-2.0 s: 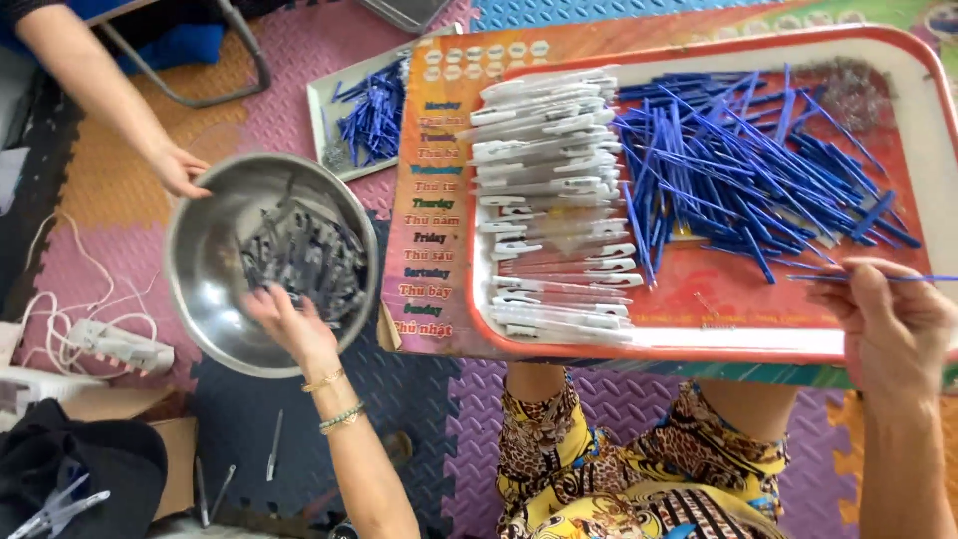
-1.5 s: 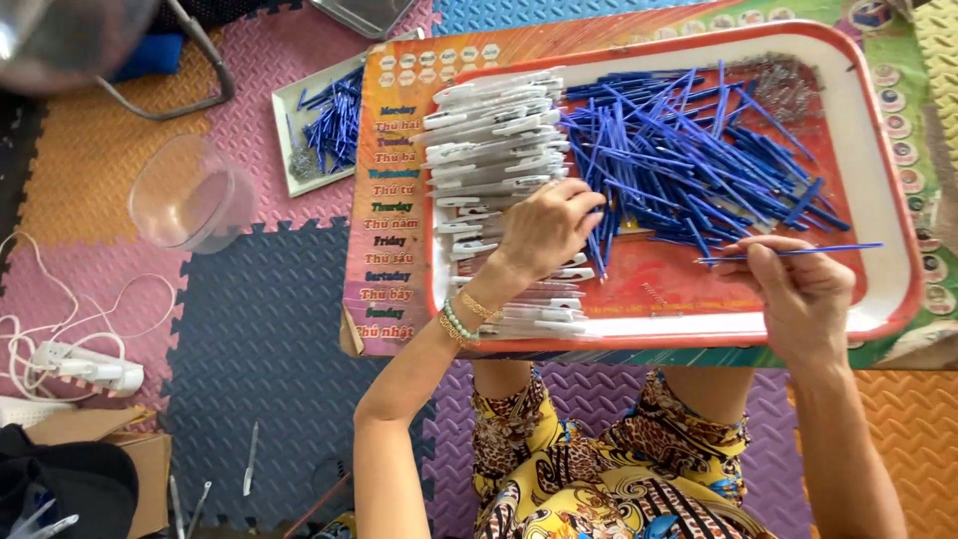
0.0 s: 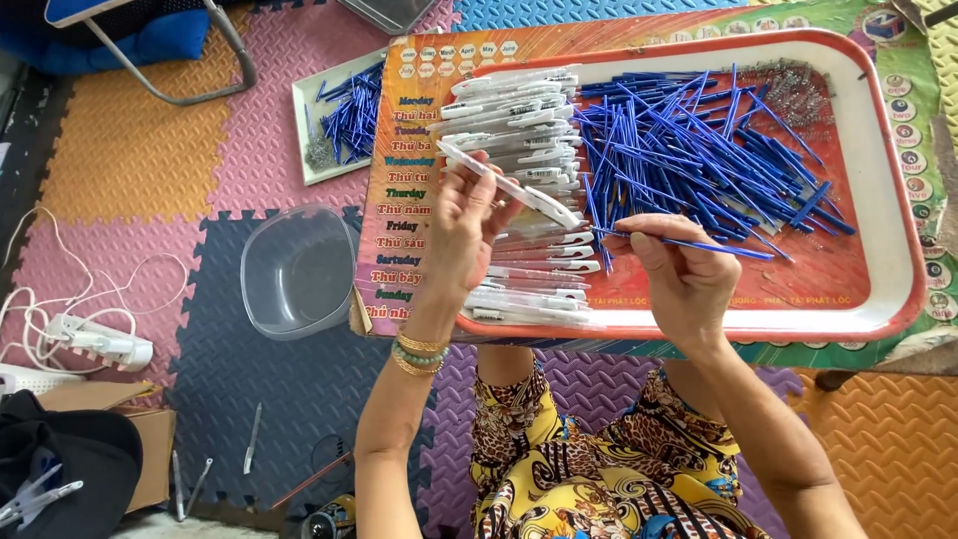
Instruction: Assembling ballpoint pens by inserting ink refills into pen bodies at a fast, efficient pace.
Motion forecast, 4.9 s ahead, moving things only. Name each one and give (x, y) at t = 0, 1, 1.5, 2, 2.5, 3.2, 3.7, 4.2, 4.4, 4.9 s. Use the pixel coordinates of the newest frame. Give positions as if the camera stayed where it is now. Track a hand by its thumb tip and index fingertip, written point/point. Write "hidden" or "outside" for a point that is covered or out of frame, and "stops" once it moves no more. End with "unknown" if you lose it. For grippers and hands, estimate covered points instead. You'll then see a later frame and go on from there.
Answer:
clear plastic container: (301, 271) (310, 273) (336, 295) (335, 285) stops
blue ink refill: (684, 243) (745, 221) (758, 215) (605, 207) hidden hidden hidden hidden hidden hidden
white pen barrel: (509, 184) (622, 205) (623, 217) (562, 220) (549, 193) (584, 208) (606, 215) stops
dark blue pen plunger: hidden hidden hidden hidden hidden hidden (698, 197) (706, 177) (693, 181) (687, 179)
left hand: (486, 174)/(485, 154) (374, 302)/(329, 274) (410, 345)/(366, 295) (556, 242)/(553, 212) (552, 215)/(563, 182) (587, 229)/(594, 186) (605, 237)/(620, 198) (605, 239)/(620, 199) (608, 235)/(625, 199) (612, 246)/(629, 201)
right hand: (632, 237)/(627, 229) (710, 222)/(706, 203) (700, 222)/(693, 206) (580, 252)/(571, 200) (608, 208)/(608, 180) (690, 223)/(696, 191) (702, 206)/(709, 157) (714, 175)/(713, 162) (700, 178)/(706, 169) (679, 179)/(696, 174)

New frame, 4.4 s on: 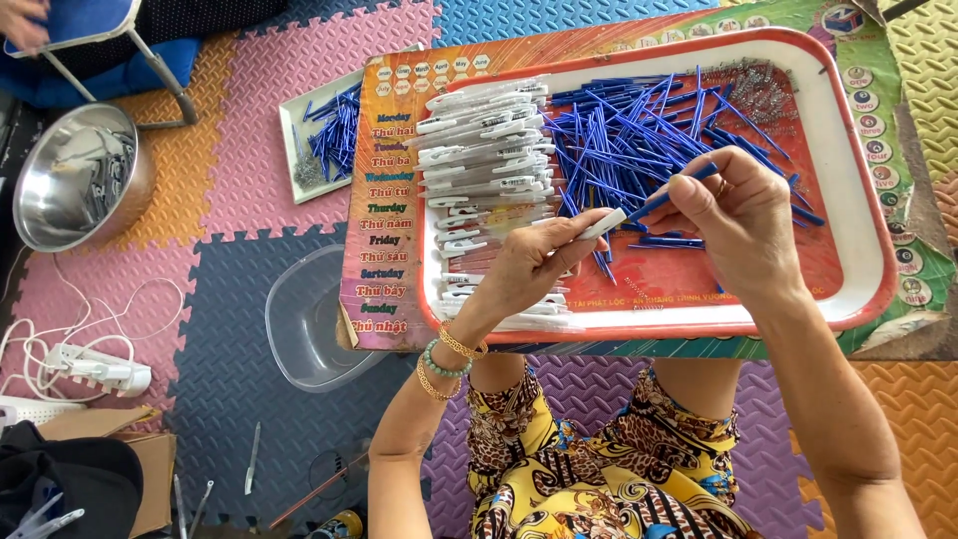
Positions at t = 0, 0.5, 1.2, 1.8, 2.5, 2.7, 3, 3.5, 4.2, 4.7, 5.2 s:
white pen barrel: (594, 229) (595, 234) (600, 233) (603, 230) (600, 226) (603, 228) (604, 227) (620, 249) (616, 246) (614, 245) (526, 239)
dark blue pen plunger: (671, 193) (664, 192) (661, 201) (655, 203) (634, 209) (635, 208) (636, 206) (649, 232) hidden hidden hidden
left hand: (593, 251)/(607, 215) (597, 261)/(610, 217) (597, 257)/(613, 219) (596, 253)/(611, 215) (593, 252)/(606, 211) (584, 251)/(605, 219) (582, 238)/(604, 219) (600, 265)/(623, 235) (604, 267)/(619, 230) (594, 257)/(618, 232) (516, 252)/(532, 233)
right hand: (677, 190)/(682, 181) (657, 192)/(672, 186) (650, 203)/(650, 190) (653, 198)/(671, 149) (628, 239)/(625, 195) (671, 220)/(683, 163) (651, 223)/(640, 195) (657, 224)/(647, 221) (647, 225)/(644, 223) (648, 227)/(646, 221) (665, 216)/(653, 184)

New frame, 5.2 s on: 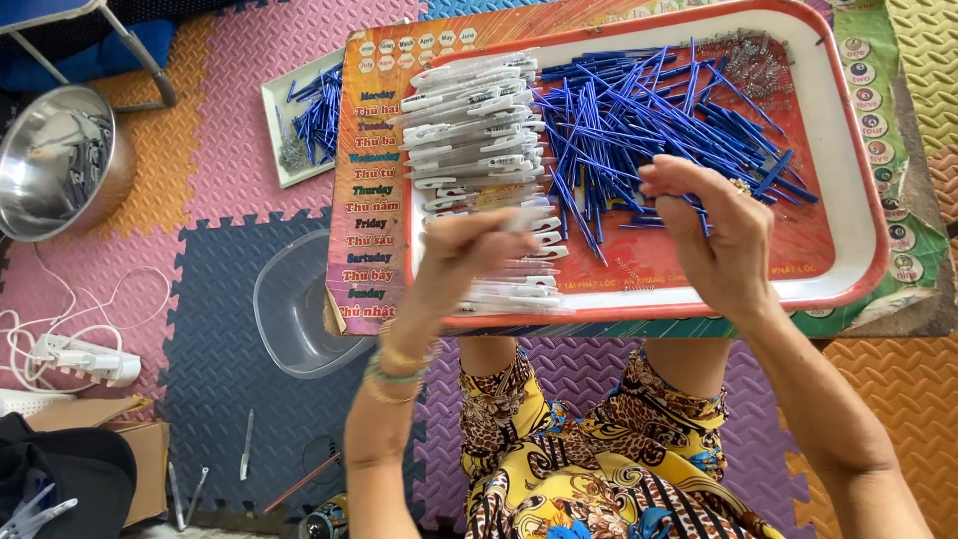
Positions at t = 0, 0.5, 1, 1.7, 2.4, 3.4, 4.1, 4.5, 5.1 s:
blue ink refill: hidden hidden (712, 186) (778, 227) (737, 229) (732, 226) (690, 229) (701, 214) (720, 178)
white pen barrel: hidden hidden hidden hidden hidden (542, 199) (557, 206) (562, 205) (627, 217)
left hand: (506, 235)/(523, 216) (329, 280)/(292, 256) (647, 269)/(646, 253) (657, 253)/(668, 238) (521, 215)/(528, 190) (509, 195)/(503, 173) (521, 201)/(520, 190) (524, 199)/(528, 190) (617, 258)/(598, 222)
right hand: (659, 196)/(647, 163) (590, 231)/(589, 209) (697, 208)/(704, 199) (759, 231)/(781, 225) (725, 236)/(737, 227) (698, 227)/(745, 221) (649, 226)/(665, 225) (654, 230)/(674, 215) (680, 196)/(698, 191)

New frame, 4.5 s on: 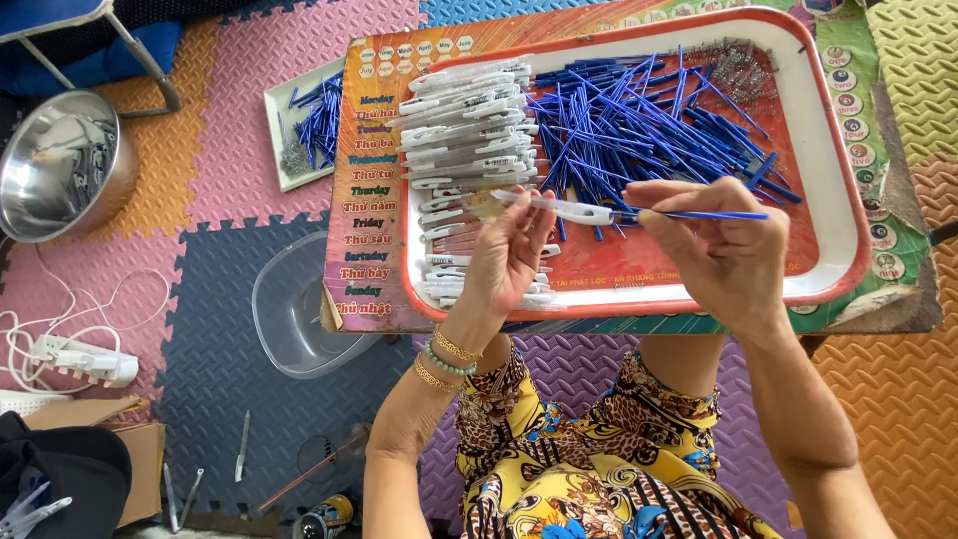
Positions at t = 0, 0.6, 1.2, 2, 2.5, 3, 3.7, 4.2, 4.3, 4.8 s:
blue ink refill: (692, 216) (710, 181) hidden hidden hidden hidden hidden hidden hidden hidden
white pen barrel: (557, 208) (620, 219) (600, 214) (601, 227) (604, 229) (601, 227) (599, 224) (600, 239) (600, 235) (599, 246)
dark blue pen plunger: hidden hidden hidden (686, 197) (670, 203) (661, 205) (631, 215) (637, 228) (637, 226) (636, 238)
left hand: (520, 203)/(524, 194) (610, 260)/(591, 224) (603, 236)/(603, 202) (602, 249)/(608, 211) (602, 252)/(608, 217) (597, 252)/(604, 214) (593, 247)/(597, 213) (591, 255)/(599, 227) (590, 252)/(598, 224) (591, 263)/(597, 234)
right hand: (646, 232)/(665, 217) (672, 199)/(689, 194) (661, 227)/(661, 218) (705, 195)/(706, 178) (674, 210)/(668, 191) (654, 215)/(660, 183) (623, 239)/(628, 201) (638, 226)/(634, 220) (638, 223)/(636, 215) (644, 232)/(634, 230)

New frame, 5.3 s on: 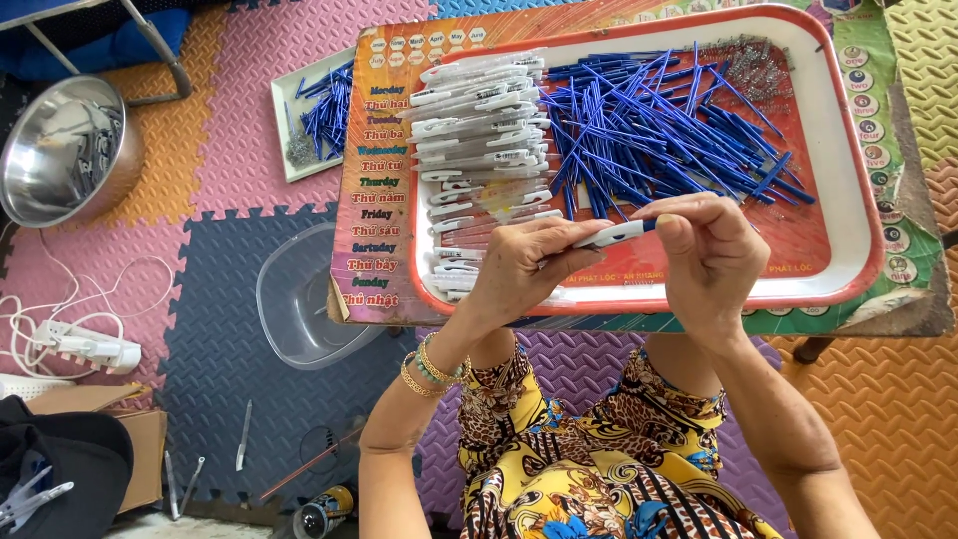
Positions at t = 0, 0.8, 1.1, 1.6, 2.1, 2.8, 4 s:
white pen barrel: (608, 235) (595, 231) (591, 230) (590, 228) (588, 228) hidden hidden
dark blue pen plunger: (651, 223) (649, 212) (643, 213) (638, 211) (621, 218) hidden hidden
left hand: (598, 255)/(606, 226) (587, 251)/(592, 221) (584, 250)/(587, 221) (583, 248)/(586, 219) (581, 247)/(583, 220) (330, 259)/(294, 231) (810, 160)/(802, 162)
right hand: (664, 221)/(659, 220) (676, 203)/(658, 207) (674, 198)/(667, 206) (668, 200)/(657, 199) (628, 227)/(619, 203) (688, 228)/(683, 212) (941, 210)/(957, 200)

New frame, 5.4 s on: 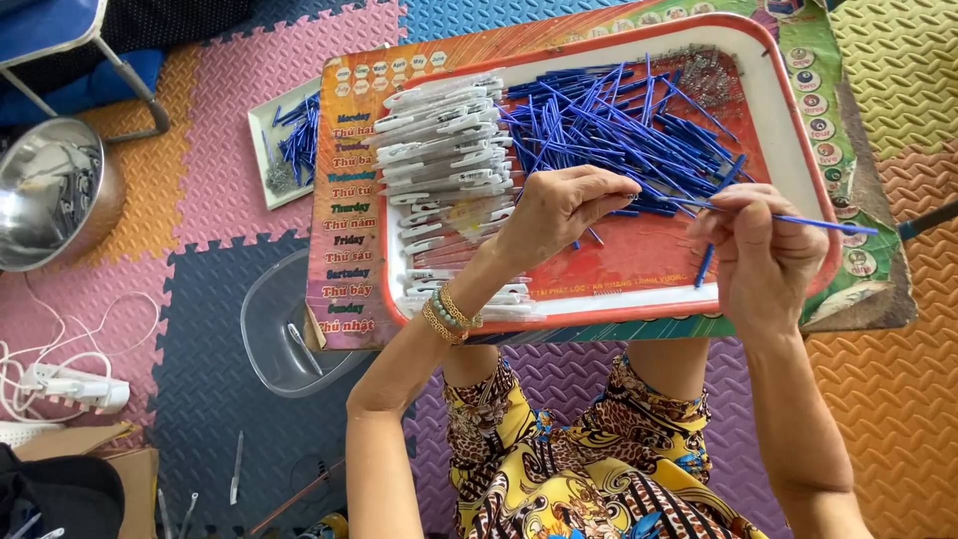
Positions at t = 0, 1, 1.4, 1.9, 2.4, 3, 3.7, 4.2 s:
blue ink refill: (778, 217) (732, 206) (745, 209) (723, 207) (646, 212) (612, 212) (600, 183) hidden
small metal spring: (641, 195) (632, 206) (627, 206) (631, 216) (584, 222) (553, 227) hidden hidden
white pen barrel: hidden hidden hidden hidden hidden (514, 236) (534, 217) (528, 211)
left hand: (624, 208)/(639, 191) (615, 219)/(631, 198) (606, 216)/(621, 196) (611, 227)/(623, 211) (515, 239)/(517, 222) (522, 240)/(525, 227) (532, 227)/(541, 204) (533, 237)/(535, 191)
right hand: (749, 211)/(724, 207) (701, 205)/(683, 201) (724, 208)/(703, 203) (700, 207)/(670, 199) (616, 214)/(608, 204) (584, 217)/(575, 209) (546, 212)/(539, 201) (580, 235)/(583, 211)

